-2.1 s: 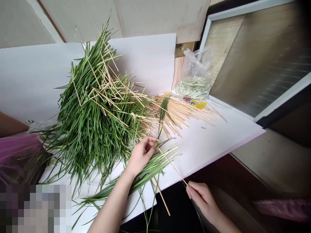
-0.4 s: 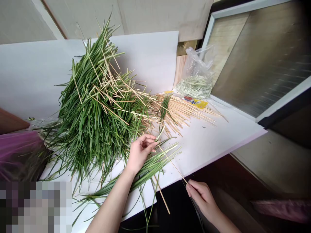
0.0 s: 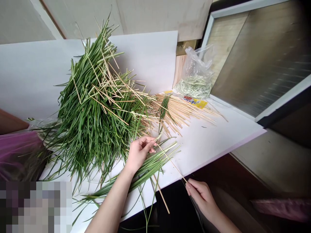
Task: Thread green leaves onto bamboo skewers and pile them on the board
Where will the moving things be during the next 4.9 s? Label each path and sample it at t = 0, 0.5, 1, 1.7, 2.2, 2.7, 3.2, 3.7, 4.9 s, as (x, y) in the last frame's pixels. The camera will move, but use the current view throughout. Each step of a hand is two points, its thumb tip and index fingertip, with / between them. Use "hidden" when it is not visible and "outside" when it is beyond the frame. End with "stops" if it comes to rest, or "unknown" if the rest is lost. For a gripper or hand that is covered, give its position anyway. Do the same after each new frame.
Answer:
bamboo skewer with green leaves: (172, 163) (173, 162) (173, 162) (174, 162) (174, 162) (175, 162) (130, 101) (58, 3) (114, 60)
long green leaf: (141, 152) (142, 154) (142, 155) (143, 156) (143, 157) (145, 161) (72, 115) outside hidden
left hand: (157, 141)/(157, 142) (160, 144)/(161, 144) (160, 144)/(159, 144) (161, 145)/(161, 146) (162, 145)/(160, 149) (162, 146)/(163, 149) (98, 126)/(111, 128) (75, 141)/(97, 138) (95, 137)/(111, 138)

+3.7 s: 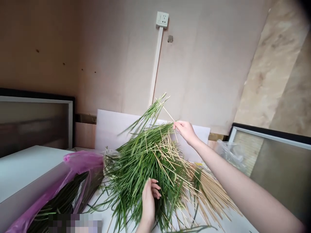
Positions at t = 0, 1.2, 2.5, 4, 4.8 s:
bamboo skewer with green leaves: (169, 114) (178, 134) stops
bamboo skewer: hidden (217, 195) (226, 191) outside outside
long green leaf: hidden hidden hidden outside (175, 215)
left hand: (151, 179)/(157, 182) (163, 182)/(166, 188) (170, 187)/(171, 193) outside (186, 207)/(184, 203)
right hand: (173, 122)/(173, 131) (213, 195)/(214, 194) (244, 206)/(246, 209) outside outside

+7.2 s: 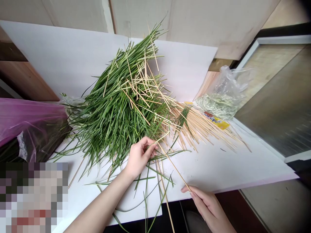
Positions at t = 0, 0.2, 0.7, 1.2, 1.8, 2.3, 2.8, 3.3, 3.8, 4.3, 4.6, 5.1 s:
long green leaf: (146, 151) (146, 152) (147, 156) (157, 171) hidden hidden hidden hidden hidden hidden hidden hidden
long green leaf: hidden hidden hidden (173, 153) (164, 156) (159, 154) (146, 144) (135, 146) (139, 151) (146, 156) (147, 157) (140, 156)
left hand: (158, 144)/(157, 148) (157, 144)/(156, 148) (157, 147)/(157, 151) (168, 163)/(168, 167) (166, 158)/(168, 154) (161, 156)/(162, 155) (150, 151)/(155, 142) (125, 127)/(132, 151) (152, 139)/(152, 138) (165, 154)/(165, 146) (165, 154)/(165, 152) (158, 145)/(157, 145)
right hand: (191, 191)/(182, 195) (191, 191)/(182, 194) (191, 190)/(182, 195) (191, 190)/(183, 196) (193, 192)/(189, 202) (193, 191)/(189, 202) (193, 191)/(189, 201) (194, 191)/(190, 203) (194, 192)/(191, 204) (194, 192)/(190, 204) (194, 192)/(190, 205) (194, 192)/(193, 206)

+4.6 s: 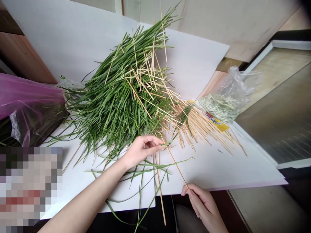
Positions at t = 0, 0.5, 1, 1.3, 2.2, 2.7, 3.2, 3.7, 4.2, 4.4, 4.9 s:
long green leaf: (145, 150) (139, 148) (139, 147) (140, 148) (142, 150) (143, 149) stops
left hand: (164, 148)/(164, 147) (159, 139)/(157, 139) (156, 136)/(157, 133) (159, 138)/(159, 138) (161, 142)/(160, 138) (160, 140)/(160, 137) (160, 140)/(160, 137) (160, 143)/(161, 142) (159, 140)/(159, 138) stops

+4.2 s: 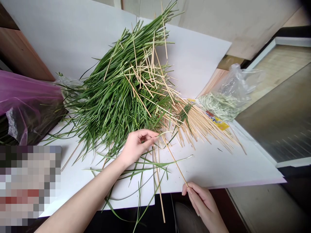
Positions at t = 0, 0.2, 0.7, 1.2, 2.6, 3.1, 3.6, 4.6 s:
long green leaf: (143, 147) (143, 147) (143, 147) (143, 148) (149, 163) stops
left hand: (158, 139)/(159, 136) (159, 139)/(159, 136) (158, 138)/(159, 137) (158, 138)/(160, 139) (167, 158)/(169, 162) (161, 144)/(163, 142) (152, 146)/(151, 147) (138, 119)/(136, 117)

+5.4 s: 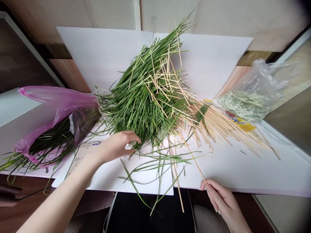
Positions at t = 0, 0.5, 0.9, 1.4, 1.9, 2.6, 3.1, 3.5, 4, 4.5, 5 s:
long green leaf: (153, 156) (153, 153) (145, 141) (138, 115) (142, 128) (136, 143) (139, 126) (136, 116) (132, 87) (161, 145) (165, 144)
left hand: (134, 148)/(140, 144) (133, 144)/(134, 145) (122, 127)/(120, 128) (117, 114)/(114, 114) (123, 125)/(123, 124) (114, 151)/(119, 151) (121, 125)/(121, 123) (122, 112)/(114, 96) (131, 95)/(133, 98) (181, 136)/(176, 137) (186, 136)/(181, 138)

